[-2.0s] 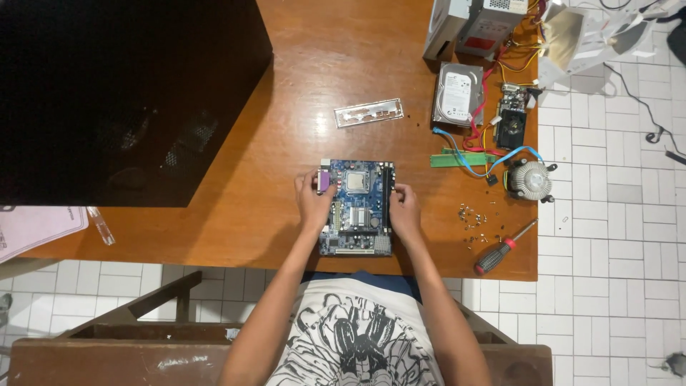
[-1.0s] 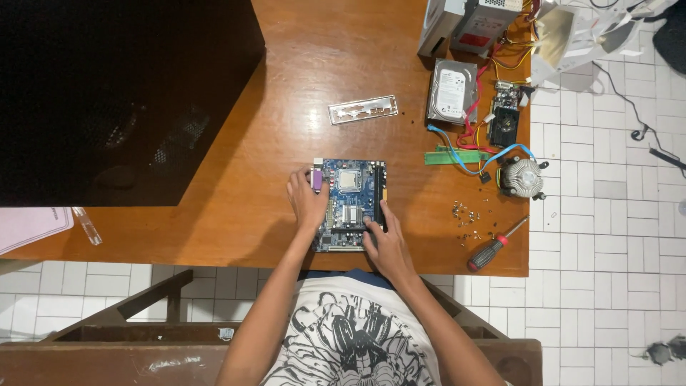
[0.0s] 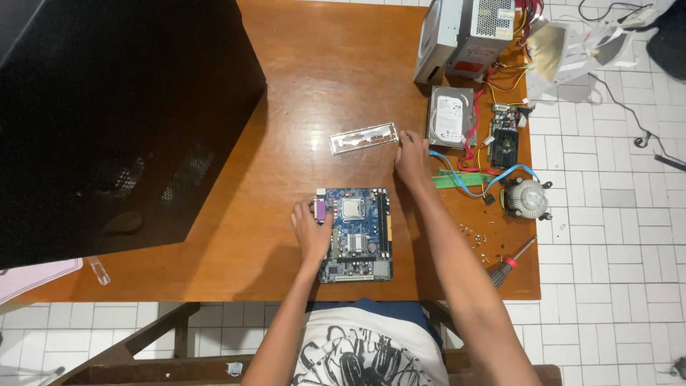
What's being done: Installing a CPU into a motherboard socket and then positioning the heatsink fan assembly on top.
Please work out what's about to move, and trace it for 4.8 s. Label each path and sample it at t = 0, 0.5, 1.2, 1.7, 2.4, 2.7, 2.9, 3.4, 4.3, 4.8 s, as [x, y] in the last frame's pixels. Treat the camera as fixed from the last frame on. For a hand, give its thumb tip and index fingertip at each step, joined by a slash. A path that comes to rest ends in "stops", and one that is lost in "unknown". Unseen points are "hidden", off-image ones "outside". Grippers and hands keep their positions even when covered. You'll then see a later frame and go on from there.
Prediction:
left hand: [330, 216]/[316, 201] [329, 216]/[315, 200] [328, 216]/[314, 200] [297, 232]/[295, 219] [305, 236]/[314, 220] [306, 235]/[312, 220] [306, 234]/[312, 222] [306, 234]/[312, 222] [327, 225]/[330, 199] [323, 229]/[330, 198]
right hand: [400, 148]/[402, 132] [409, 190]/[407, 189] [415, 230]/[413, 227] [428, 222]/[426, 219] [401, 242]/[398, 235] [383, 235]/[391, 226] [384, 238]/[392, 226] [370, 254]/[375, 231] [341, 241]/[345, 224] [341, 229]/[345, 225]

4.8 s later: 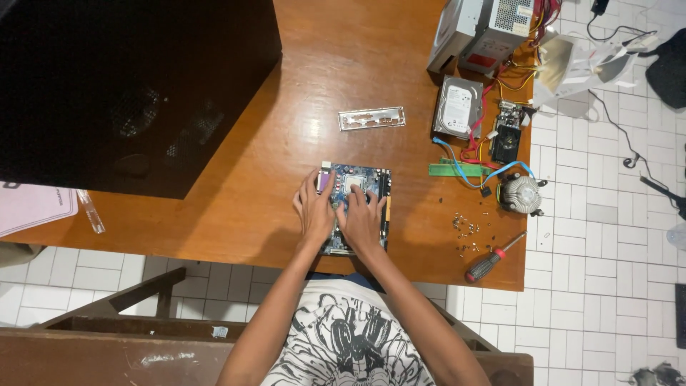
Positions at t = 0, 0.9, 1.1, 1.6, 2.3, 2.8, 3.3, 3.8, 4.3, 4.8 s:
metal CPU socket cover plate: [354, 183] hidden hidden [355, 185] [340, 185] stops
left hand: [325, 201]/[335, 171] [354, 198]/[365, 181] [355, 199]/[365, 181] [354, 201]/[370, 166] [336, 200]/[337, 173] stops
right hand: [342, 202]/[347, 199] [385, 194]/[390, 189] [402, 199]/[402, 196] [408, 202]/[404, 199] [345, 184]/[358, 174] [342, 185]/[364, 162] [343, 186]/[364, 165] [341, 185]/[361, 171] [345, 186]/[354, 182] [349, 192]/[357, 180]

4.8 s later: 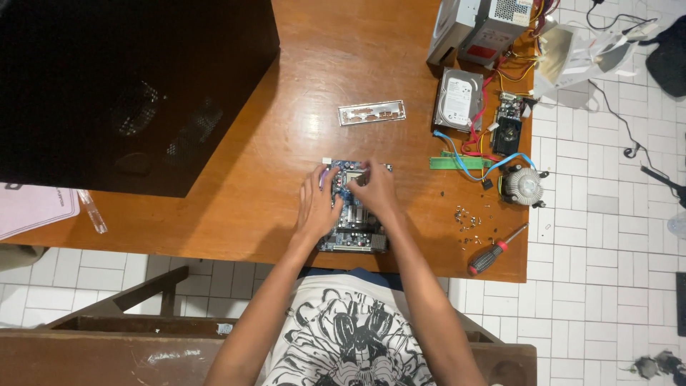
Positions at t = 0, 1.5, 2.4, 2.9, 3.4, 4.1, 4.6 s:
square CPU chip: [359, 179] [426, 199] [383, 194] [409, 155] [424, 183] [413, 187] [425, 191]
left hand: [336, 194]/[339, 167] [335, 196]/[330, 160] [291, 199]/[283, 185] [336, 198]/[320, 178] [330, 200]/[320, 184] [331, 203]/[320, 184] [344, 184]/[328, 188]
right hand: [351, 185]/[359, 173] [440, 207]/[419, 181] [374, 205]/[380, 180] [395, 157]/[406, 144] [412, 186]/[427, 174] [409, 198]/[424, 186] [417, 198]/[429, 187]

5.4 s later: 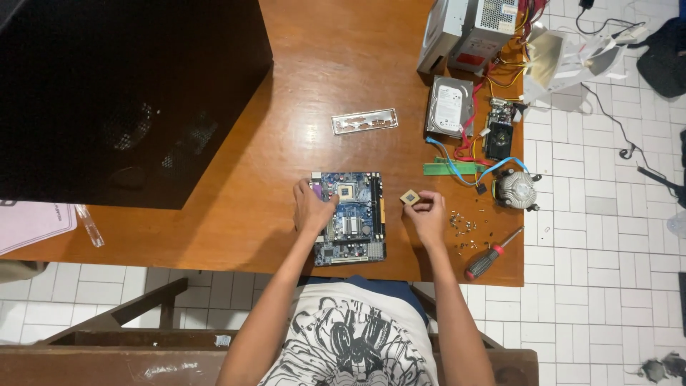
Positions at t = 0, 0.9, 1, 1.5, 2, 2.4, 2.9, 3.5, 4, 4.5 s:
square CPU chip: [409, 197] [411, 196] [411, 196] [411, 196] [411, 196] [411, 196] [412, 196] [415, 182] stops
left hand: [339, 197]/[311, 182] [338, 195]/[312, 182] [338, 195]/[311, 182] [336, 197]/[312, 183] [332, 198]/[314, 183] [325, 178]/[316, 186] [328, 185]/[316, 190] stops
right hand: [406, 207]/[421, 196] [354, 201]/[353, 182] [355, 202]/[352, 184] [352, 192]/[355, 180] [352, 192]/[357, 177] [332, 194]/[328, 179] [408, 209]/[425, 191] [411, 197]/[421, 179] [411, 201]/[423, 176] [421, 183]/[419, 166]

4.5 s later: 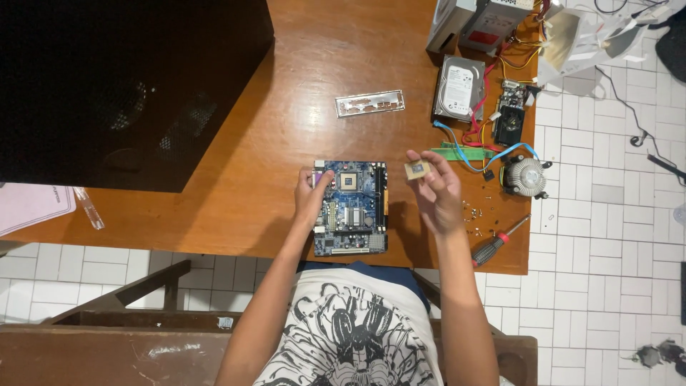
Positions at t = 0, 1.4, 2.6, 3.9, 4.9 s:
square CPU chip: [417, 169] [352, 182] stops
right hand: [428, 171]/[425, 153] [351, 193]/[349, 178] [349, 193]/[348, 176] [349, 191]/[349, 179] [380, 172]/[379, 166]

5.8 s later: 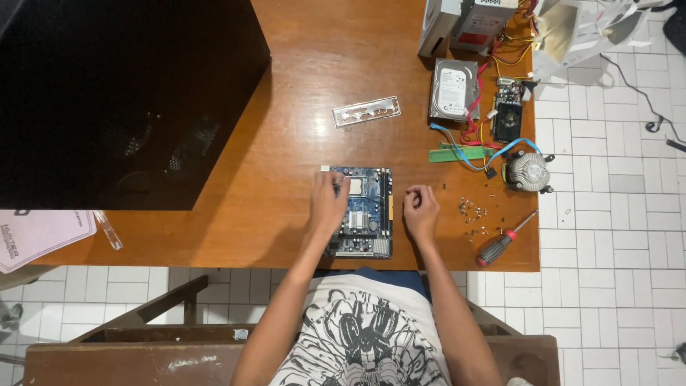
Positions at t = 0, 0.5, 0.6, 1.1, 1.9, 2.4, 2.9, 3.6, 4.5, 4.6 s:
round heatsink fan assembly: [528, 172] [528, 172] [528, 172] [528, 172] [528, 172] [528, 172] [528, 172] [530, 171] [438, 181] [416, 185]
left hand: [347, 179]/[345, 177] [334, 197]/[332, 177] [336, 198]/[333, 177] [337, 199]/[332, 177] [337, 199]/[331, 178] [337, 198]/[332, 178] [348, 201]/[331, 178] [345, 201]/[332, 177] [355, 185]/[352, 161] [375, 196]/[370, 163]
right hand: [412, 196]/[409, 194] [375, 203]/[373, 198] [370, 205]/[366, 198] [353, 209]/[351, 194] [343, 214]/[347, 205] [370, 201]/[370, 190] [428, 206]/[428, 196] [512, 172]/[562, 161] [470, 167]/[433, 153] [449, 174]/[415, 161]

